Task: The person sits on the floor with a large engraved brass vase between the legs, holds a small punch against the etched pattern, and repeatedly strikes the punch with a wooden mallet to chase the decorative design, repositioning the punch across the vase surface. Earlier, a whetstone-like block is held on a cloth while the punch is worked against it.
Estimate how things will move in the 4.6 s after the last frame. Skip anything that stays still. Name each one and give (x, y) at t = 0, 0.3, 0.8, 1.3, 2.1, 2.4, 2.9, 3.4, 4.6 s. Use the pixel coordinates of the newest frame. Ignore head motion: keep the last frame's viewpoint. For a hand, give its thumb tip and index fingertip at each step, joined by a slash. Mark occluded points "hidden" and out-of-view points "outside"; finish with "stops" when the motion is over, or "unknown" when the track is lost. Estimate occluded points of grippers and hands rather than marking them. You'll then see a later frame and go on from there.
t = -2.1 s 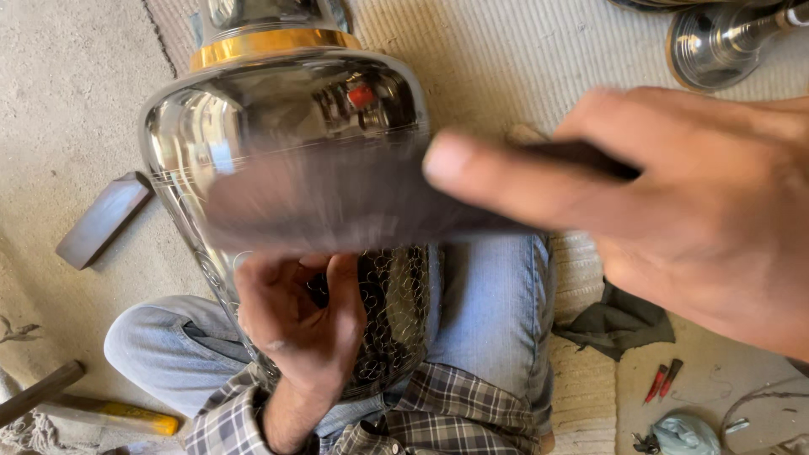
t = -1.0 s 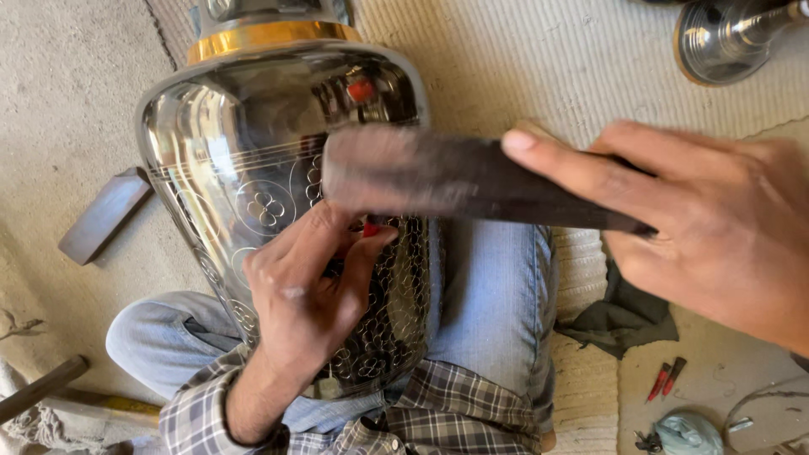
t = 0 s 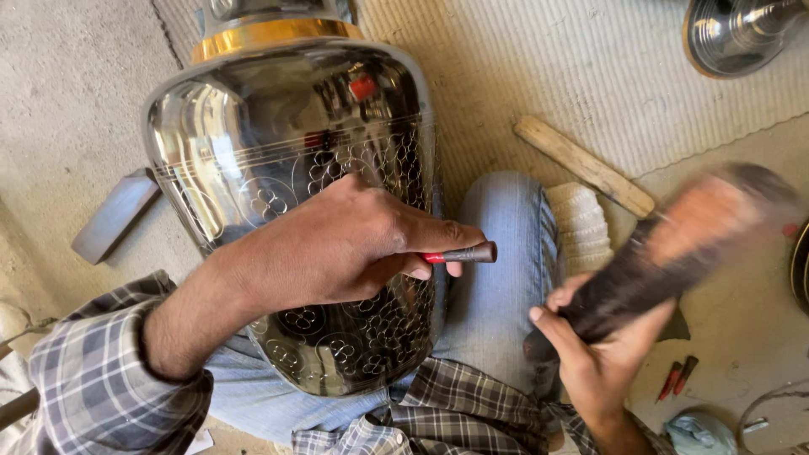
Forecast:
dark wooden mallet stick: (664, 259) (580, 231) (519, 147) (390, 181) (510, 170) (520, 204) (572, 271) (647, 185) (522, 191)
small red and steel punch: (449, 255) (413, 214) (377, 215) (334, 258) (385, 227) (416, 234) (449, 269) (387, 224) (379, 238)
left hand: (426, 273)/(473, 245) (407, 222)/(428, 192) (380, 226)/(378, 180) (351, 245)/(318, 245) (391, 238)/(386, 193) (409, 250)/(431, 207) (412, 275)/(473, 263) (382, 236)/(396, 190) (384, 250)/(376, 205)
right hand: (544, 309)/(656, 253) (535, 299)/(578, 228) (584, 218)/(604, 132) (585, 202)/(483, 97) (592, 232)/(562, 147) (560, 264)/(586, 193) (523, 320)/(570, 265) (565, 260)/(658, 179) (599, 246)/(594, 151)

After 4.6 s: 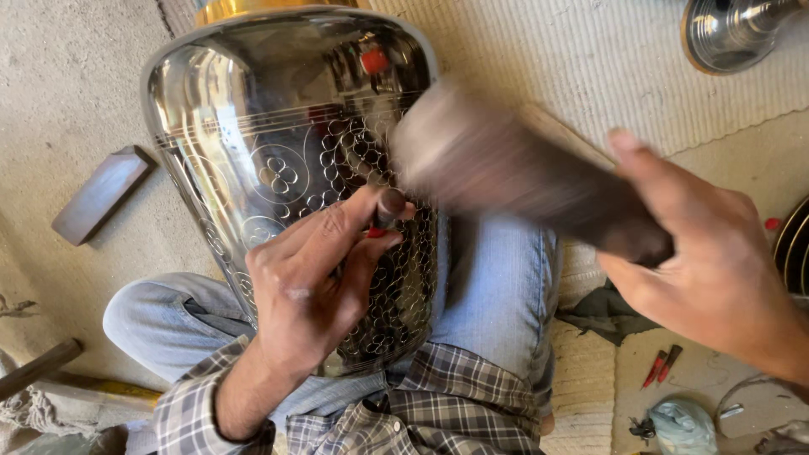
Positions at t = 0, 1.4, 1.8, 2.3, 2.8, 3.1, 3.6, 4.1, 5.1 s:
dark wooden mallet stick: (525, 177) (535, 279) (668, 352) (708, 243) (468, 100) (422, 191) (499, 132) (505, 203) (573, 203)
small red and steel punch: (380, 221) (445, 270) (399, 195) (395, 204) (355, 210) (342, 234) (373, 216) (408, 221) (386, 224)
left hand: (385, 233)/(380, 187) (411, 267)/(479, 265) (402, 210)/(422, 173) (385, 218)/(403, 164) (360, 212)/(348, 175) (350, 227)/(319, 204) (381, 227)/(369, 186) (401, 239)/(424, 194) (387, 226)/(398, 182)
right hand: (597, 233)/(601, 136) (517, 322)/(567, 286) (526, 312)/(580, 302) (565, 262)/(635, 214) (563, 213)/(539, 128) (563, 209)/(442, 124) (600, 225)/(571, 129) (558, 272)/(595, 174) (558, 264)/(616, 212)

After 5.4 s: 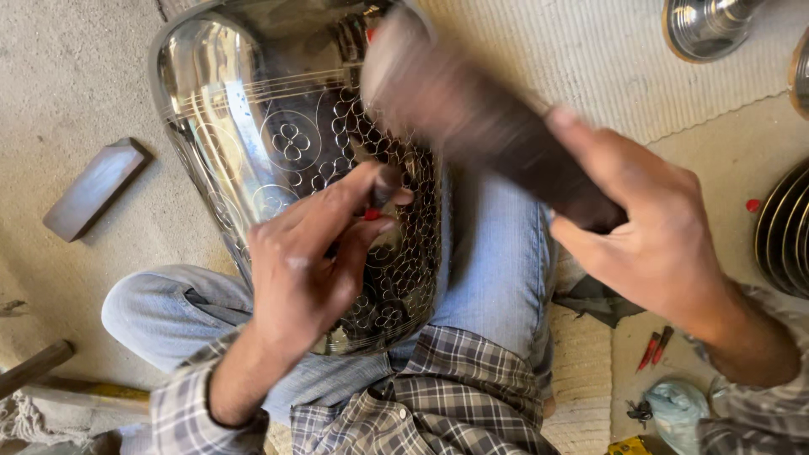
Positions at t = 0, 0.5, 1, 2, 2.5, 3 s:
dark wooden mallet stick: (493, 126) (319, 104) (441, 169) (527, 209) (560, 299) (603, 309)
small red and steel punch: (377, 203) (321, 234) (361, 224) (424, 236) (440, 276) (452, 270)
left hand: (382, 212)/(381, 168) (345, 230)/(299, 221) (370, 225)/(350, 213) (382, 248)/(440, 220) (400, 267)/(468, 269) (427, 278)/(490, 267)
right hand: (557, 213)/(567, 142) (564, 178)/(445, 91) (581, 191)/(490, 112) (534, 269)/(573, 202) (501, 325)/(555, 287) (501, 336)/(585, 294)

